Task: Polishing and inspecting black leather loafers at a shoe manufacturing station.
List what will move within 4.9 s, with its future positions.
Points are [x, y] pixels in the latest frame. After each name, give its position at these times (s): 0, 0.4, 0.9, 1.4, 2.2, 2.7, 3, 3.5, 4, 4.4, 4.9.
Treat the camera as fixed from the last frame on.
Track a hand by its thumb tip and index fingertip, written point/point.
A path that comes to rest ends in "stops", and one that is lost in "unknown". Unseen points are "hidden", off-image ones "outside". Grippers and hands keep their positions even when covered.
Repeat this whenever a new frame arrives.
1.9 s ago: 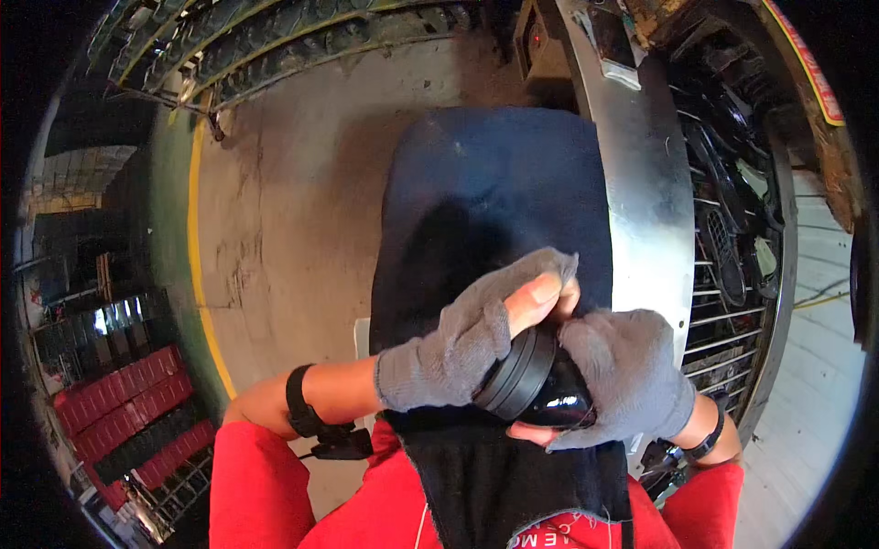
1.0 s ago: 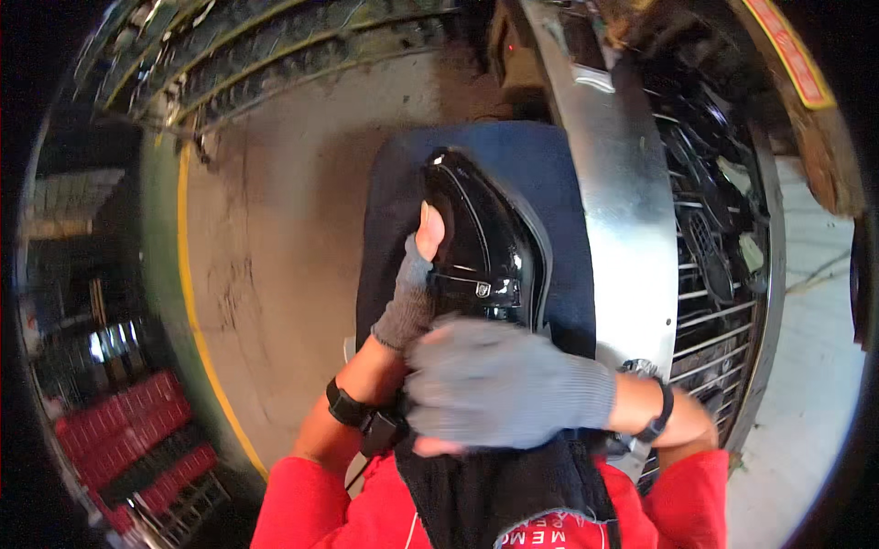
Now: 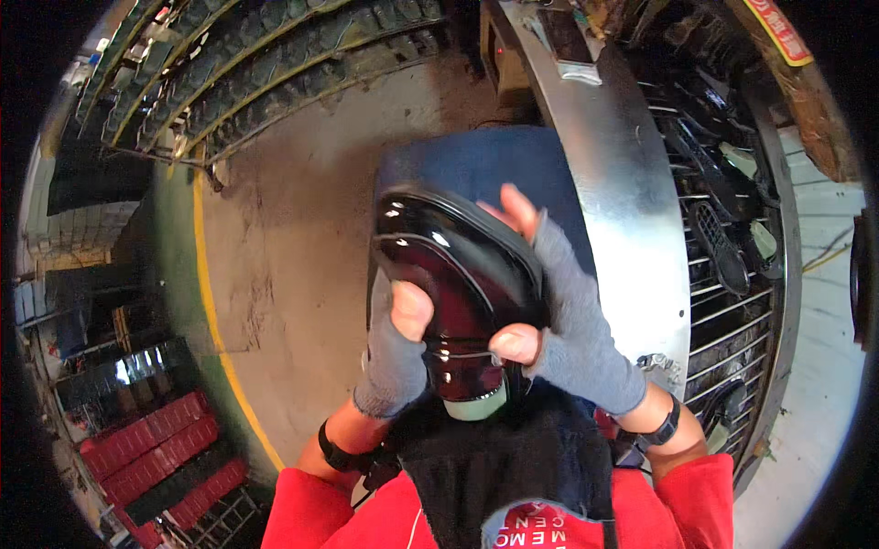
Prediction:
black patent loafer on green last: [460, 288] [488, 289] [505, 243] [523, 297] [510, 286] [503, 183] [502, 168] [447, 145] [477, 135] [524, 161] [729, 327]
left hand: [398, 277]/[462, 240] [468, 314]/[454, 232] [387, 216]/[468, 134] [514, 116]/[527, 175] [463, 188]/[454, 142] [469, 224]/[479, 210] [461, 204]/[477, 184] [415, 164]/[492, 152] [373, 153]/[383, 78] [463, 221]/[457, 150] [177, 212]/[206, 240]
right hand: [496, 329]/[516, 198] [480, 308]/[499, 151] [563, 216]/[487, 222] [523, 241]/[492, 243] [535, 311]/[533, 289] [518, 202]/[513, 187] [521, 185]/[508, 178] [536, 198]/[512, 168] [505, 139]/[498, 133] [588, 138]/[522, 127] [752, 323]/[752, 308]

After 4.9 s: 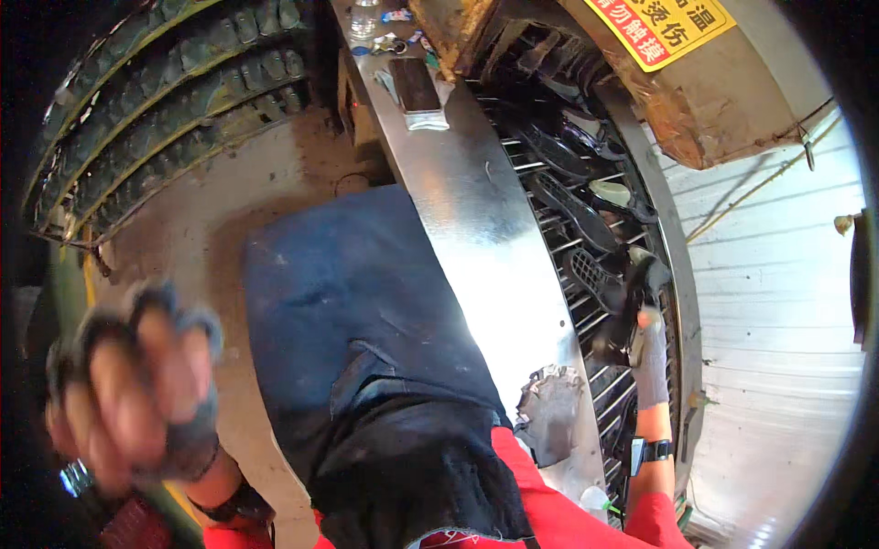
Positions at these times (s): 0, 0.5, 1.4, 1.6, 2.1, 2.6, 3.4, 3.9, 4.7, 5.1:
black rubber sole: [593, 279] [593, 279] [593, 280] [596, 281] [375, 305] [382, 310] [360, 370] [377, 351] [360, 308] [345, 344]
black patent loafer upper on green last: [648, 269] [648, 269] [648, 269] [648, 269] [648, 269] [662, 306] [387, 411] [512, 343] [444, 355] [389, 362]
left hand: [93, 366]/[128, 395] [91, 331]/[129, 345] [166, 286]/[217, 270] [236, 279]/[281, 263] [375, 305]/[381, 300] [364, 315]/[361, 296] [315, 255]/[374, 231] [366, 243]/[393, 242] [287, 213]/[345, 184] [299, 239]/[372, 210]
right hand: [643, 320]/[641, 306] [588, 313]/[605, 280] [594, 301]/[606, 262] [594, 302]/[612, 262] [611, 299]/[620, 280] [659, 298]/[649, 294] [454, 344]/[395, 356] [575, 293]/[500, 303] [518, 292]/[424, 333] [454, 310]/[399, 319]

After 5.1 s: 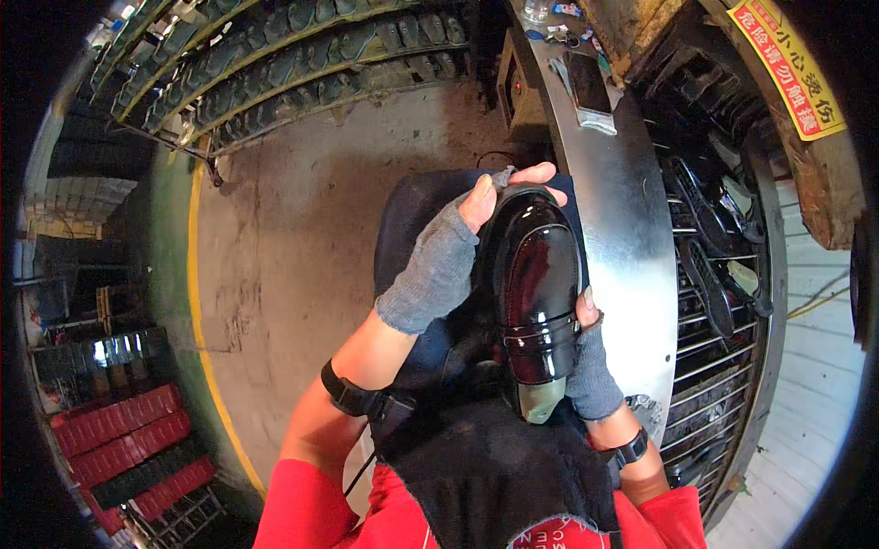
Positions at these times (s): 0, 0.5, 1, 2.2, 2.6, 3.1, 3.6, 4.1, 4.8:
black rubber sole: [500, 274] [496, 278] [482, 298] [566, 271] [533, 280] [525, 316] [511, 395] [507, 399] [549, 285]
black patent loafer upper on green last: [538, 302] [536, 304] [528, 320] [602, 303] [577, 290] [571, 333] [559, 394] [552, 400] [504, 275]
left hand: [480, 168]/[542, 168] [482, 174]/[548, 175] [538, 336]/[538, 219] [531, 348]/[531, 235] [533, 256]/[544, 241] [544, 353]/[527, 279] [525, 306]/[528, 345] [520, 295]/[537, 337] [455, 202]/[501, 219]
right hand: [585, 287]/[529, 284] [582, 285]/[529, 281] [574, 305]/[513, 306] [630, 299]/[618, 242] [557, 337]/[565, 260] [537, 385]/[551, 285] [535, 453]/[551, 351] [527, 447]/[540, 353] [439, 459]/[451, 401]

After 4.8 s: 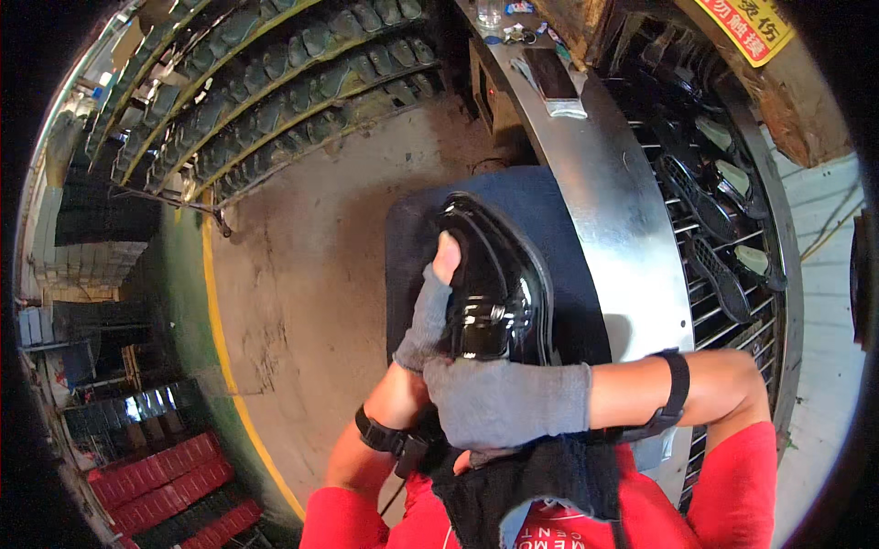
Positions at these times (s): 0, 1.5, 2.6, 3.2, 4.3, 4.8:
black rubber sole: [541, 295] [529, 282] [499, 366] [476, 209] [426, 197] [613, 236]
black patent loafer upper on green last: [492, 295] [480, 330] [509, 315] [497, 206] [464, 189] [651, 238]
left hand: [437, 231]/[487, 237] [433, 328]/[465, 277] [505, 259]/[460, 204] [474, 256]/[480, 235] [389, 234]/[402, 152] [517, 262]/[532, 244]
right hand: [459, 474]/[464, 419] [486, 353]/[494, 223] [551, 342]/[539, 317] [526, 226]/[503, 226] [510, 207]/[506, 176] [679, 241]/[646, 225]

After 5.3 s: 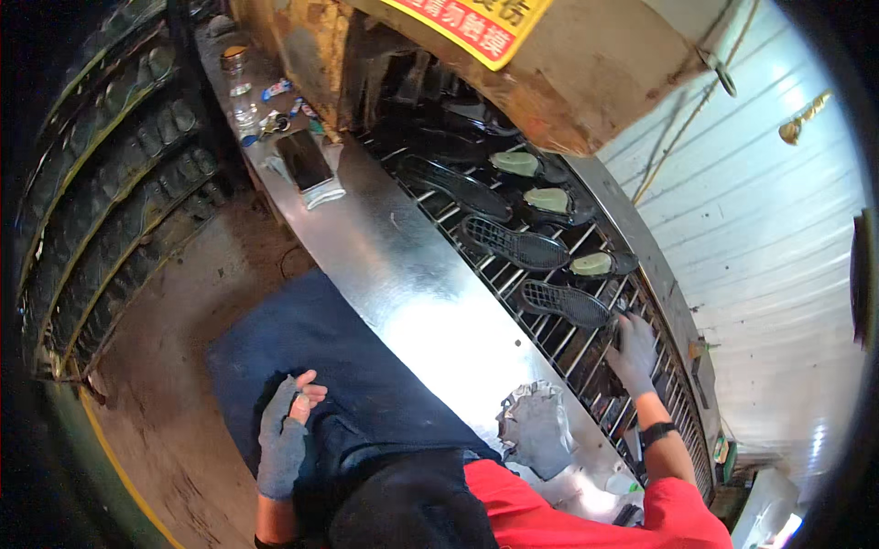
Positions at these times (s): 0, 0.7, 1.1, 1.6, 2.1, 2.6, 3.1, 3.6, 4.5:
black patent loafer upper on green last: [561, 353] [639, 374] [639, 374] [639, 374] [639, 374] [639, 374] hidden hidden hidden
black rubber sole: [566, 303] [337, 357] [336, 384] [342, 417] [346, 411] [284, 411] [304, 426] [291, 434] [338, 403]
black patent loafer upper on green last: [600, 264] [600, 264] [601, 272] [440, 356] [361, 422] [333, 430] [310, 455] [307, 475] [359, 418]
left hand: [303, 397]/[311, 376] [338, 364]/[343, 348] [327, 392]/[332, 379] [320, 353]/[324, 316] [312, 348]/[284, 322] [215, 365]/[253, 313] [217, 386]/[271, 329] [328, 479]/[272, 377] [338, 394]/[303, 332]
right hand: [609, 349]/[621, 316] [547, 293]/[555, 270] [610, 258]/[599, 262] [484, 388]/[470, 359] [395, 388]/[358, 410] [379, 381]/[344, 403] [371, 389]/[339, 401] [365, 432]/[340, 432] [389, 426]/[354, 358]

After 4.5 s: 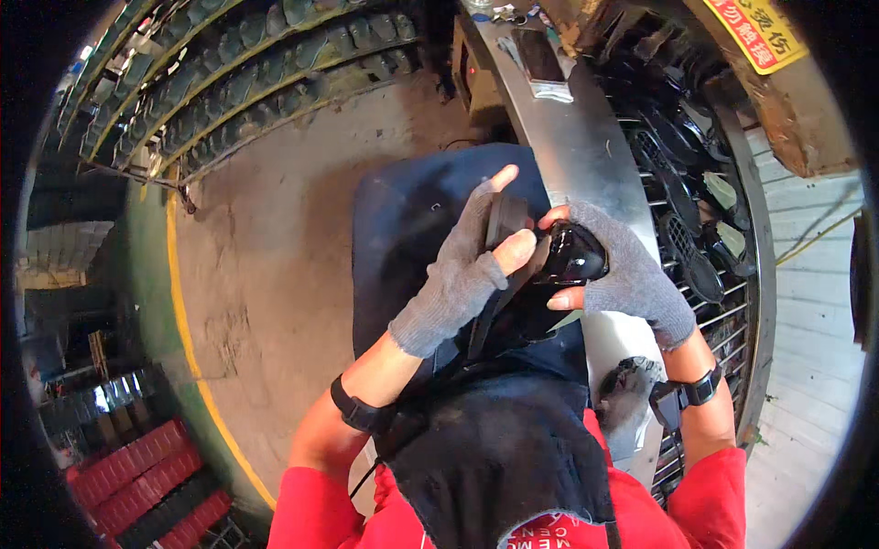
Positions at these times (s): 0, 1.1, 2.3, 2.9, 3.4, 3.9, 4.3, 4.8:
black rubber sole: [497, 268] [500, 352] [517, 249] [497, 268] [516, 249] [430, 251] [466, 309] [448, 294]
black patent loafer upper on green last: [566, 268] [558, 336] [475, 243] [451, 276] [467, 258] [463, 223] [484, 284] [458, 254]
left hand: [532, 245]/[510, 178] [499, 325]/[515, 311] [427, 185]/[465, 193] [360, 228]/[455, 223] [399, 288]/[440, 236] [417, 166]/[454, 141] [473, 141]/[496, 163] [450, 172]/[425, 124]
right hand: [554, 306]/[550, 225] [524, 422]/[539, 303] [430, 462]/[446, 395] [497, 330]/[512, 271] [470, 325]/[483, 179] [546, 233]/[481, 232] [571, 269]/[505, 271] [515, 263]/[495, 255]

